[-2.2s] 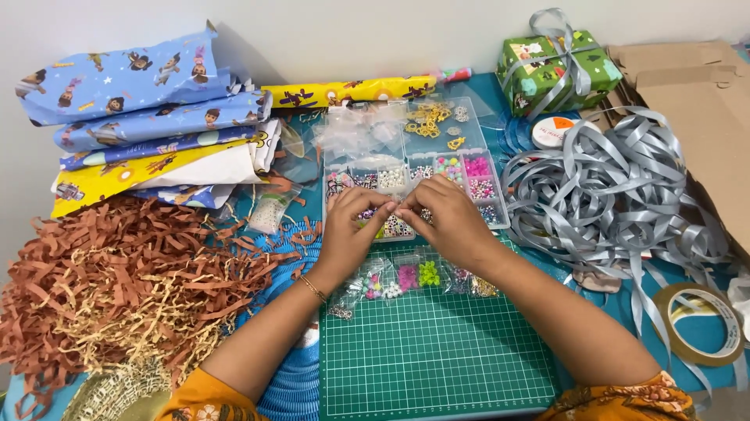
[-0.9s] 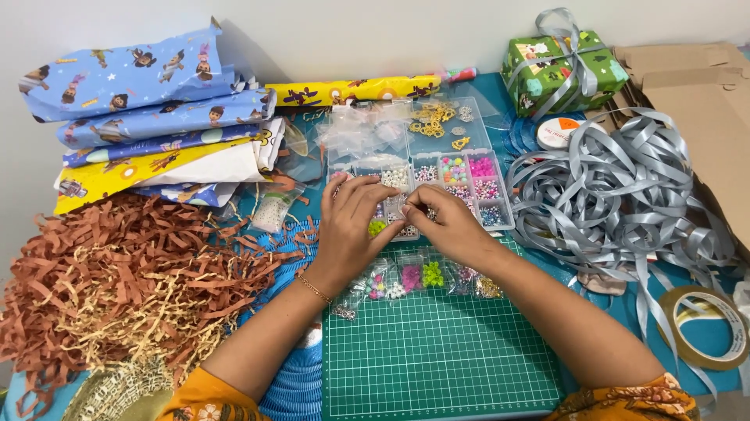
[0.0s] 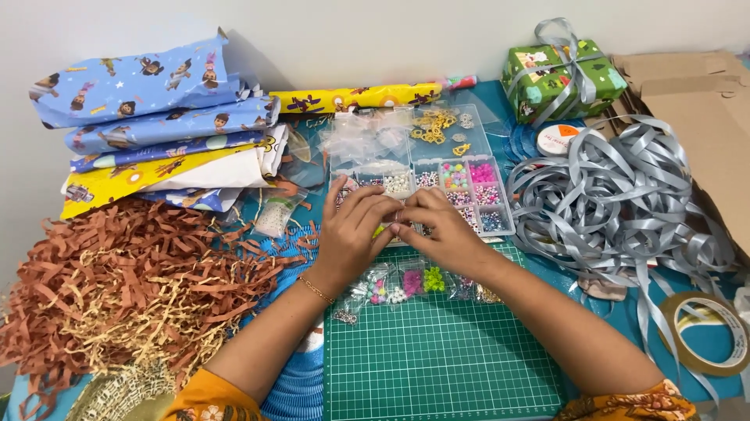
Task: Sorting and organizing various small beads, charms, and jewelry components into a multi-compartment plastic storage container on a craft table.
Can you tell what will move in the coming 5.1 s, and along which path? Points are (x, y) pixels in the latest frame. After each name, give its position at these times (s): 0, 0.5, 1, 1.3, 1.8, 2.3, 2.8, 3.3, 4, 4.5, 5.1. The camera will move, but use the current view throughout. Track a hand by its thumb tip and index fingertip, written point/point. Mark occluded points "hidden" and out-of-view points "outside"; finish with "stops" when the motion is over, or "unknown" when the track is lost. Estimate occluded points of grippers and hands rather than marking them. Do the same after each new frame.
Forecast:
small clear plastic zip bag: (388, 225) (360, 201) (360, 195) (360, 196) (351, 191) (350, 189) (353, 191) (363, 195) (360, 194) (367, 202) (364, 201)
left hand: (401, 220)/(399, 204) (379, 202)/(365, 182) (375, 202)/(359, 180) (374, 199)/(359, 179) (368, 191)/(351, 173) (366, 189)/(348, 172) (367, 193)/(353, 176) (377, 201)/(363, 180) (378, 199)/(363, 181) (384, 208)/(368, 186) (383, 206)/(367, 185)
right hand: (396, 229)/(394, 226) (445, 187)/(438, 171) (495, 187)/(490, 174) (502, 177)/(493, 158) (498, 179)/(493, 156) (496, 183)/(497, 173) (495, 181)/(498, 170) (496, 183)/(499, 170) (491, 181)/(494, 173) (494, 162)/(490, 155) (455, 196)/(453, 193)

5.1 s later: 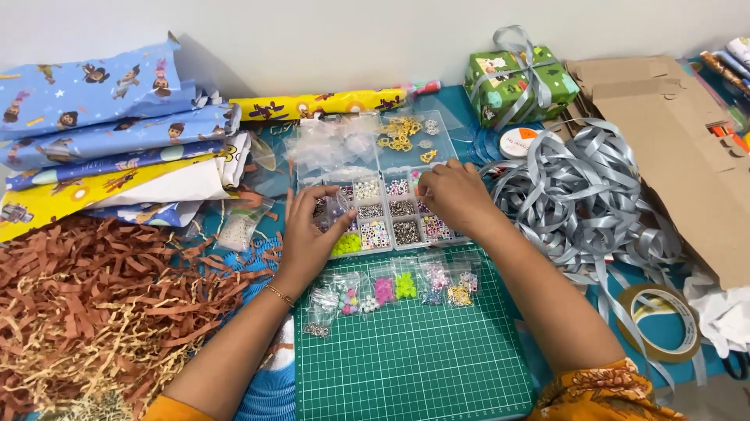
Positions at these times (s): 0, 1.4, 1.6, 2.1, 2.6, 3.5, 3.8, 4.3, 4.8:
left hand: (355, 213)/(338, 192) (356, 213)/(337, 193) (353, 214)/(335, 194) (353, 214)/(335, 194) (351, 213)/(335, 195) (367, 228)/(351, 199) stops
right hand: (427, 199)/(425, 196) (453, 173)/(456, 156) (428, 208)/(421, 204) (410, 241)/(410, 234) (412, 241)/(412, 235) (410, 242)/(403, 237) (414, 237)/(409, 235) (408, 242)/(403, 236) (420, 230)/(412, 231)

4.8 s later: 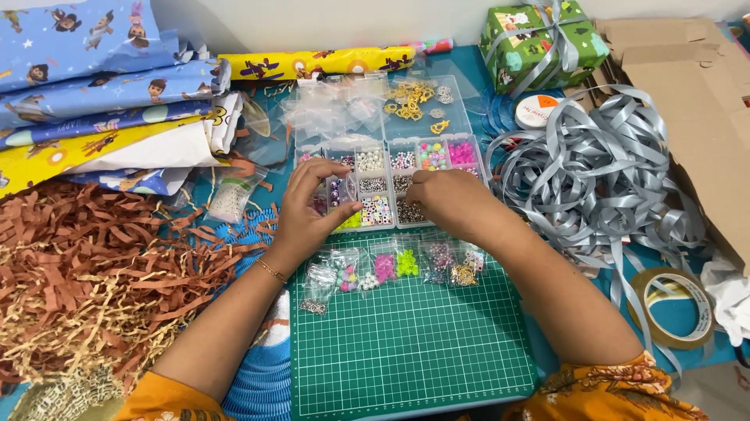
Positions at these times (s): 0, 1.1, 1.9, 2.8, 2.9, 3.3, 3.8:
small clear plastic zip bag: (342, 189) (343, 191) (352, 200) stops
pinch of small metallic beads: hidden hidden (411, 198) (413, 198) (408, 198) (362, 194) hidden
left hand: (362, 202)/(347, 168) (367, 205)/(350, 170) (374, 213)/(360, 181) (376, 214)/(360, 184) stops
right hand: (423, 204)/(414, 205) (409, 215)/(408, 210) (414, 198)/(410, 197) (415, 197)/(407, 197) (411, 196)/(406, 197) (372, 198)/(368, 197) (365, 199)/(364, 194)

